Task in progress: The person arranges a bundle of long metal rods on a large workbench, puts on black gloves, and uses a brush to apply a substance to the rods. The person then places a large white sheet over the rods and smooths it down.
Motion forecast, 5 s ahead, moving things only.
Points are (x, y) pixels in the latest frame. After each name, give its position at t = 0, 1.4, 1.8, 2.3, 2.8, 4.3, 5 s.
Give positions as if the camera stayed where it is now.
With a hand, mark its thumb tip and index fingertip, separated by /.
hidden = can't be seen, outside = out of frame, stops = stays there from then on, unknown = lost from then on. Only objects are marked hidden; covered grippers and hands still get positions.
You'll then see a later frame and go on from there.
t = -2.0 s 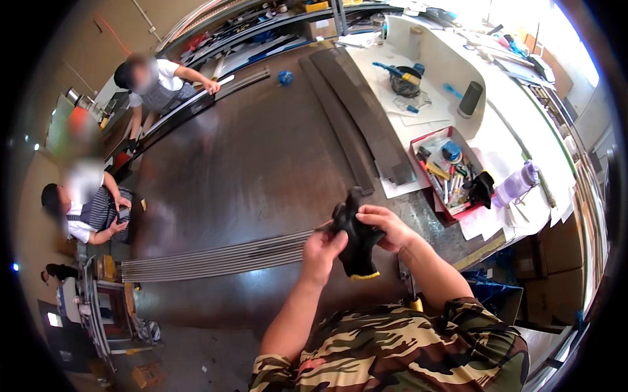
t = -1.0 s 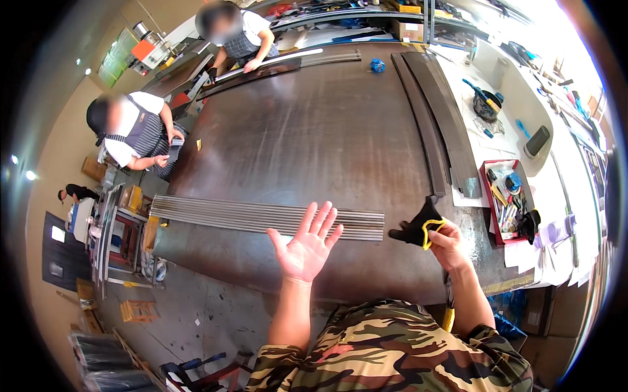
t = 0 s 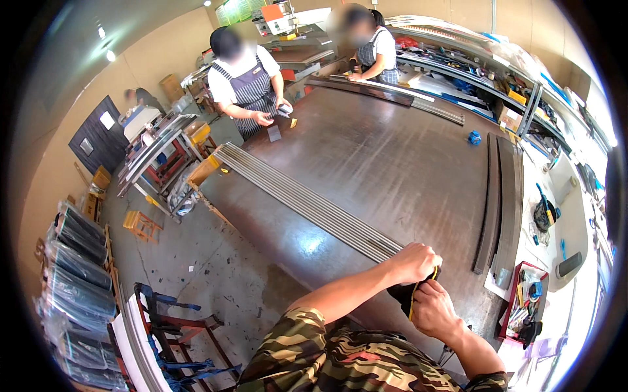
left hand: (433, 267)/(429, 266) (418, 302)/(422, 295) (427, 282)/(424, 268) (454, 294)/(450, 294) (480, 296)/(483, 290) (503, 262)/(504, 256) (496, 275)/(499, 270)
right hand: (415, 310)/(419, 306) (429, 237)/(402, 234) (392, 279)/(388, 275) (387, 283)/(394, 263) (485, 284)/(485, 282) (498, 283)/(499, 280) (495, 287)/(493, 285)

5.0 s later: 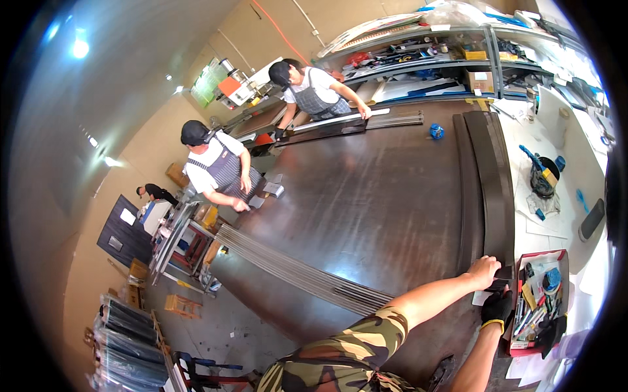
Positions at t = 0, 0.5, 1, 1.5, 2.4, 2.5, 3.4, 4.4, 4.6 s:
long glossy black sheets: (496, 186) (519, 186) (515, 190) (512, 188) (533, 279) (526, 292) (240, 288) (269, 300) (268, 298)
left hand: (498, 277)/(500, 270) (493, 258)/(494, 250) (473, 273)/(483, 254) (456, 289)/(459, 283) (482, 182)/(506, 183) (483, 183)/(505, 185) (249, 294)/(256, 290) (271, 301)/(271, 300) (269, 302)/(269, 300)
right hand: (504, 288)/(502, 285) (495, 267)/(512, 264) (508, 258)/(502, 255) (521, 246)/(521, 245) unknown

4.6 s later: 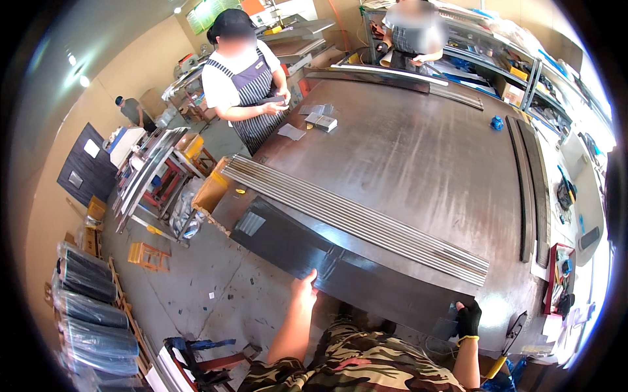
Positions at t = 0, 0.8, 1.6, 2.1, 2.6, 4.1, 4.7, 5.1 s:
long glossy black sheets: (339, 269) (337, 258) (344, 280) (353, 276) (348, 273) (356, 267) (356, 274) (356, 274)
cutters with yellow handles: (510, 341) (510, 341) (510, 341) (510, 341) (510, 341) (510, 341) (503, 344) (515, 316)
left hand: (315, 272)/(311, 268) (313, 277)/(304, 275) (281, 240)/(285, 243) (288, 236)/(290, 238) (289, 239)/(289, 240) (275, 227)/(267, 232) (323, 231)/(315, 223) (362, 249)/(359, 238)
right hand: (460, 305)/(461, 303) (470, 289)/(470, 287) (454, 302)/(457, 305) (470, 304)/(472, 305) (471, 304)/(472, 305) (473, 302)/(477, 302) (483, 370)/(497, 367) (503, 341)/(516, 338)

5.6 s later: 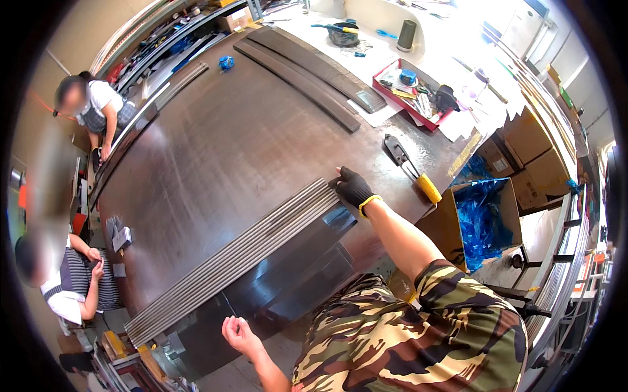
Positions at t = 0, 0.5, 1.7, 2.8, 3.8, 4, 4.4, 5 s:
left hand: (240, 320)/(232, 317) (236, 326)/(230, 323) (236, 320)/(230, 317) (248, 252)/(262, 228) (426, 179)/(429, 192) (457, 188)/(453, 199) (376, 168)/(364, 158) (338, 136)/(332, 124)
right hand: (335, 184)/(338, 170) (332, 182)/(336, 174) (331, 182)/(334, 176) (141, 191)/(147, 166) (409, 125)/(387, 127) (430, 135)/(411, 127) (411, 114)/(406, 102) (371, 112)/(367, 108)

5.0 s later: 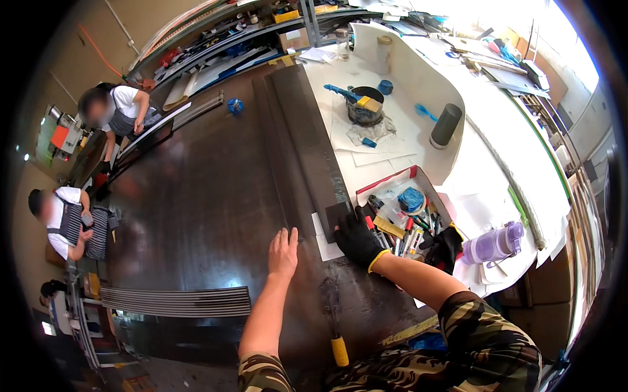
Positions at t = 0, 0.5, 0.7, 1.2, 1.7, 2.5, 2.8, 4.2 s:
blue and yellow paintbrush: (356, 98) (356, 98) (356, 98) (356, 98) (335, 88) (377, 88) (378, 99) (384, 116)
left hand: (294, 243)/(293, 229) (287, 252)/(275, 240) (286, 251)/(274, 241) (274, 255)/(266, 247) stops
right hand: (339, 233)/(340, 224) (334, 229)/(334, 222) (333, 222)/(332, 219) (355, 84)/(360, 75) (339, 89)/(344, 89) (381, 76)/(384, 82) (380, 89)/(385, 91) (392, 125)/(392, 125)

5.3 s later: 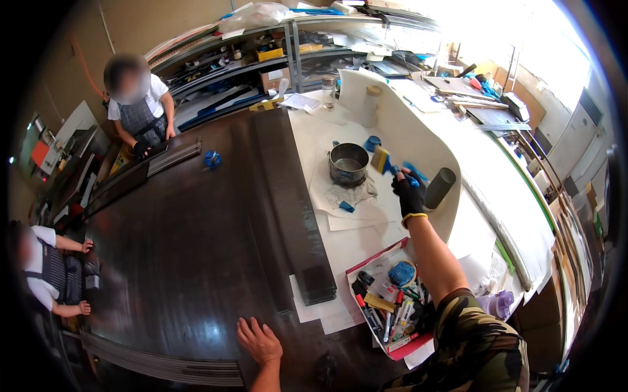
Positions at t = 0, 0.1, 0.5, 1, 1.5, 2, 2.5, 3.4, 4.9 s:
blue and yellow paintbrush: (391, 168) (381, 160) (378, 182) (394, 167) (380, 159) (380, 194) (347, 237) outside (121, 372)
left hand: (265, 326)/(254, 319) (265, 326)/(254, 319) (265, 326)/(254, 320) (268, 322)/(258, 315) (264, 326)/(253, 319) (267, 324)/(254, 318) (267, 352)/(261, 343) outside (118, 367)/(103, 347)
right hand: (400, 175)/(400, 172) (387, 174)/(386, 169) (389, 194)/(384, 190) (398, 174)/(399, 177) (388, 173)/(385, 168) (391, 199)/(387, 198) (384, 248)/(378, 225) outside (124, 383)/(128, 378)

